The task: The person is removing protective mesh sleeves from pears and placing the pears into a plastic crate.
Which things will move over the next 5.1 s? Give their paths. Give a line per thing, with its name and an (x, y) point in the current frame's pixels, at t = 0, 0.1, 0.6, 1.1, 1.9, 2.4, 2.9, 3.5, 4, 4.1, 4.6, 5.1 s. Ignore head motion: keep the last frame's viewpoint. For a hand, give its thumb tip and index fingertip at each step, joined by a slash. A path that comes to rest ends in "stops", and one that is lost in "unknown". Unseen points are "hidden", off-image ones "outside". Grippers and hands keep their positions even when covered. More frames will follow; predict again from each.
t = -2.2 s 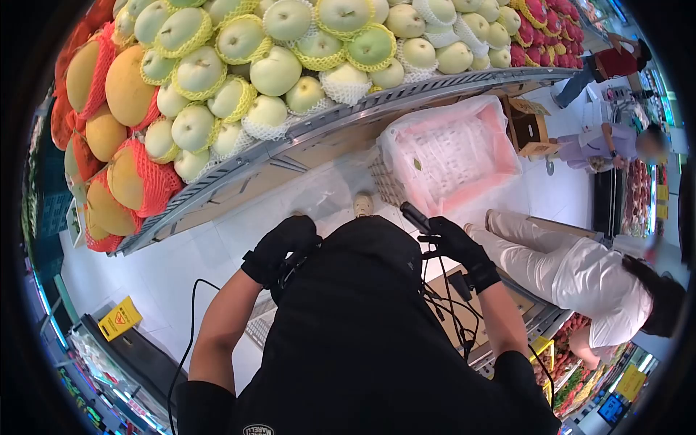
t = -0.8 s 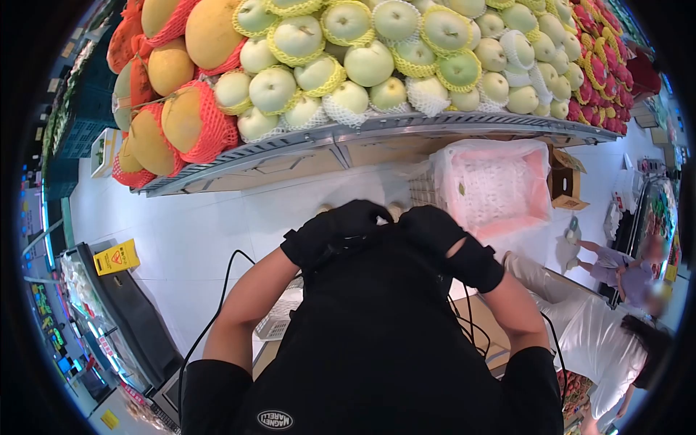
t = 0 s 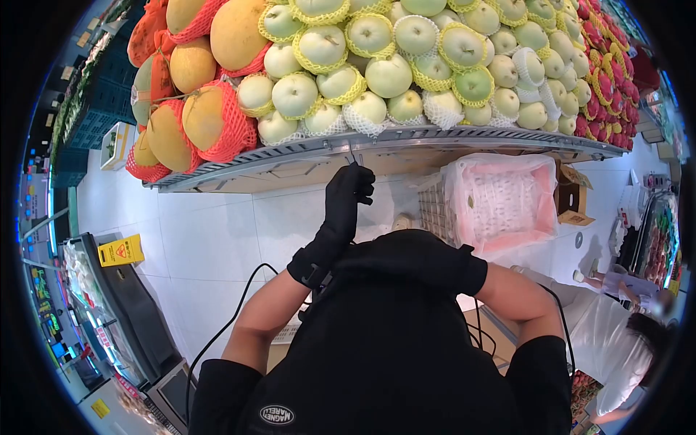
black phone: hidden hidden (428, 152) (412, 184) hidden hidden hidden hidden hidden hidden hidden hidden
left hand: (352, 168)/(369, 175) (347, 170)/(366, 178) (405, 225)/(416, 205) (439, 268)/(449, 261) (411, 239)/(412, 228) (419, 241)/(406, 239) (412, 238)/(399, 227) (393, 241)/(385, 238) (369, 248)/(365, 247) (371, 246)/(365, 247) (432, 231)/(421, 235) (414, 251)/(413, 242)
right hand: (382, 264)/(355, 258) (381, 262)/(358, 257) (423, 163)/(423, 137) (406, 193)/(411, 169) (431, 224)/(439, 218) (427, 229)/(437, 229) (422, 229)/(434, 228) (417, 241)/(420, 237) (423, 246)/(425, 241) (425, 252)/(426, 246) (430, 240)/(434, 232) (462, 254)/(465, 256)

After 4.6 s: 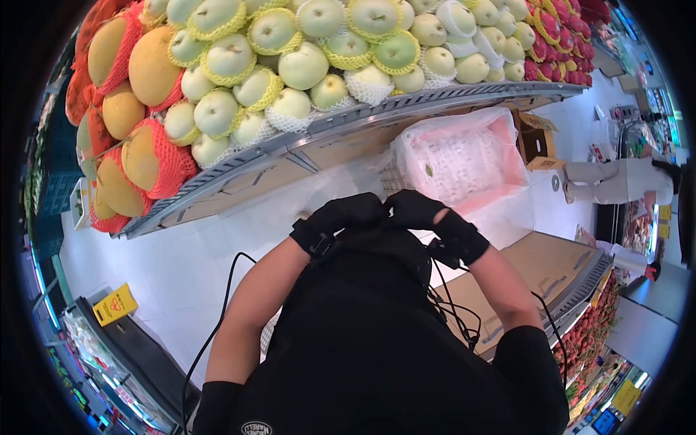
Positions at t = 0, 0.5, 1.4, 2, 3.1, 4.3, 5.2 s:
left hand: (384, 214)/(375, 219) (370, 238)/(368, 229) (379, 223)/(381, 217) (338, 168)/(342, 179) (181, 159)/(205, 176) (92, 80)/(110, 56) (134, 66)/(114, 52)
right hand: (383, 224)/(387, 214) (422, 230)/(426, 231) (461, 259)/(456, 262) (415, 205)/(407, 217) (381, 244)/(366, 234) outside outside

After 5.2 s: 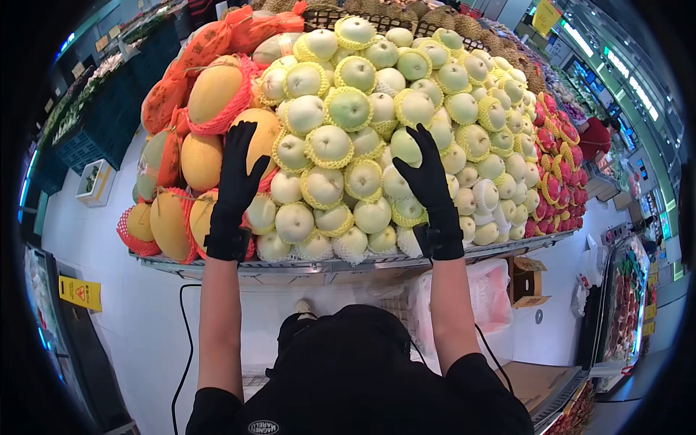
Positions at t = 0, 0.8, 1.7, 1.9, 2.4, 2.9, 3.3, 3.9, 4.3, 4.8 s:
pale green pear: (355, 30) (355, 30) (355, 30) (355, 30) (355, 30) (355, 30) (347, 32) (349, 28) (372, 31) (370, 132)
yellow foam mesh sleeve: (352, 42) (352, 42) (352, 42) (352, 42) (352, 42) (352, 42) (340, 36) (339, 32) (361, 35) (357, 133)
left hand: (265, 156)/(253, 127) (249, 180)/(238, 154) (270, 207)/(270, 202) (263, 212)/(270, 216) (259, 159)/(251, 138) (264, 153)/(261, 142) (266, 142)/(260, 123) (261, 131)/(264, 125) (270, 132)/(277, 127) (285, 142)/(295, 137)
right hand: (397, 162)/(412, 130) (395, 178)/(412, 153) (416, 184)/(424, 184) (410, 183)/(413, 178) (380, 112)/(390, 86) (355, 50)/(359, 13) (348, 54)/(340, 12) (352, 45)/(345, 17) (367, 49)/(370, 13) (356, 153)/(371, 105)

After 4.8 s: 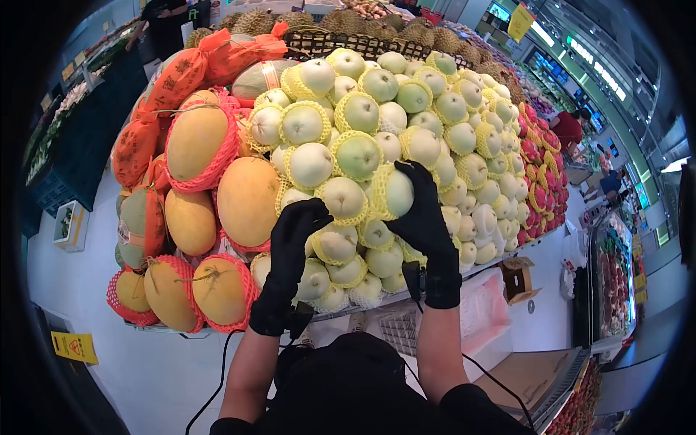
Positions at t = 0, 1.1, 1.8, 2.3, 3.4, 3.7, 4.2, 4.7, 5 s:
pale green pear: (396, 192) (429, 256) (419, 259) (416, 251) (394, 255) (382, 261) (372, 276) (397, 278) (431, 277)
yellow foam mesh sleeve: (381, 192) (413, 275) (405, 279) (426, 248) (397, 247) (388, 261) (400, 280) (430, 284) (455, 295)
left hand: (309, 216)/(316, 206) (429, 276)/(415, 255) (413, 266)/(413, 249) (395, 249)/(389, 244) (402, 270)/(387, 242) (387, 275)/(373, 247) (370, 275)/(376, 267) (382, 267)/(409, 272) (416, 264)/(439, 272)
right hand: (385, 217)/(401, 166) (443, 281)/(452, 239) (428, 281)/(440, 242) (425, 276)/(440, 235) (416, 271)/(424, 252) (391, 295)/(412, 257) (415, 288)/(415, 280) (463, 287)/(457, 284) (491, 292)/(483, 290)

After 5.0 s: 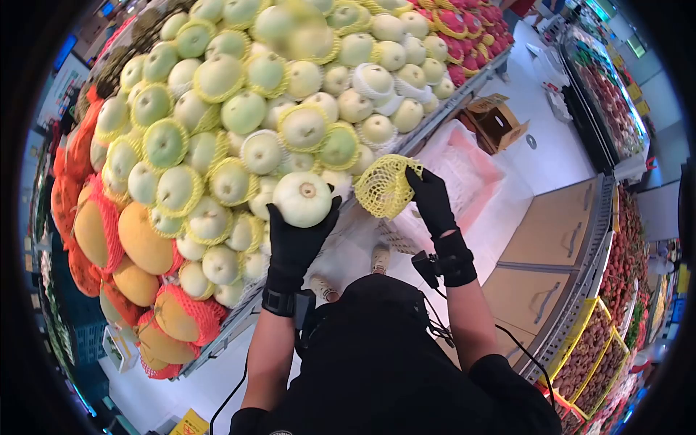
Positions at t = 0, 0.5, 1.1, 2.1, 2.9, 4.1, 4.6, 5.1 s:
pale green pear: (302, 199) (368, 180) (396, 175) (425, 156) (446, 159) (452, 167) (474, 168) (426, 194)
yellow foam mesh sleeve: (386, 186) (438, 179) (453, 155) stops
left hand: (260, 203)/(311, 186) (381, 196)/(362, 170) (408, 185)/(387, 164) (406, 148)/(417, 144) (453, 189)/(425, 136) (426, 194)/(405, 157) (381, 189)/(369, 176) (377, 204)/(368, 191)
right hand: (407, 170)/(400, 170) (465, 171)/(456, 174) (475, 158)/(467, 164) (451, 152)/(442, 146) (463, 158)/(440, 137) (444, 186)/(448, 148) (484, 167)/(463, 164) (422, 205)/(429, 184)

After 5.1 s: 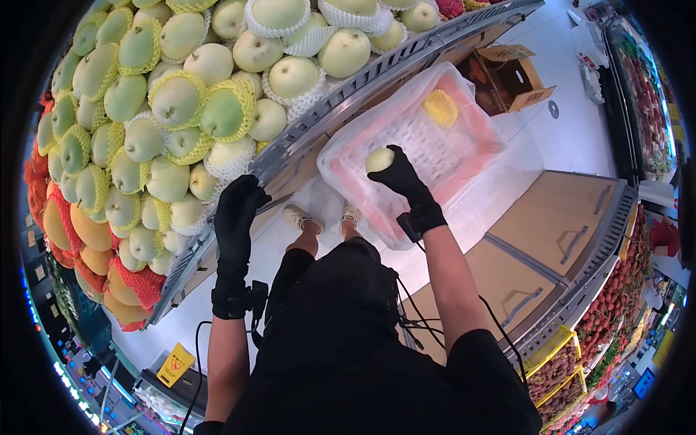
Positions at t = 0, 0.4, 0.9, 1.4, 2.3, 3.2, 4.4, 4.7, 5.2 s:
pale green pear: (380, 162) (363, 160) (352, 157) (354, 162) (354, 162) hidden hidden hidden hidden
left hand: (255, 200)/(249, 179) (251, 203)/(247, 183) (251, 207)/(243, 185) (245, 198)/(238, 176) (160, 218)/(163, 205) (102, 290)/(102, 279) (100, 293)/(98, 284) (95, 295)/(92, 286) (87, 290)/(85, 277)
right hand: (370, 176)/(390, 147) (355, 174)/(373, 151) (345, 171)/(360, 149) (360, 169)/(368, 155) (367, 138)/(367, 118) (187, 179)/(186, 140) (89, 200)/(74, 168) (54, 193)/(39, 174) unknown

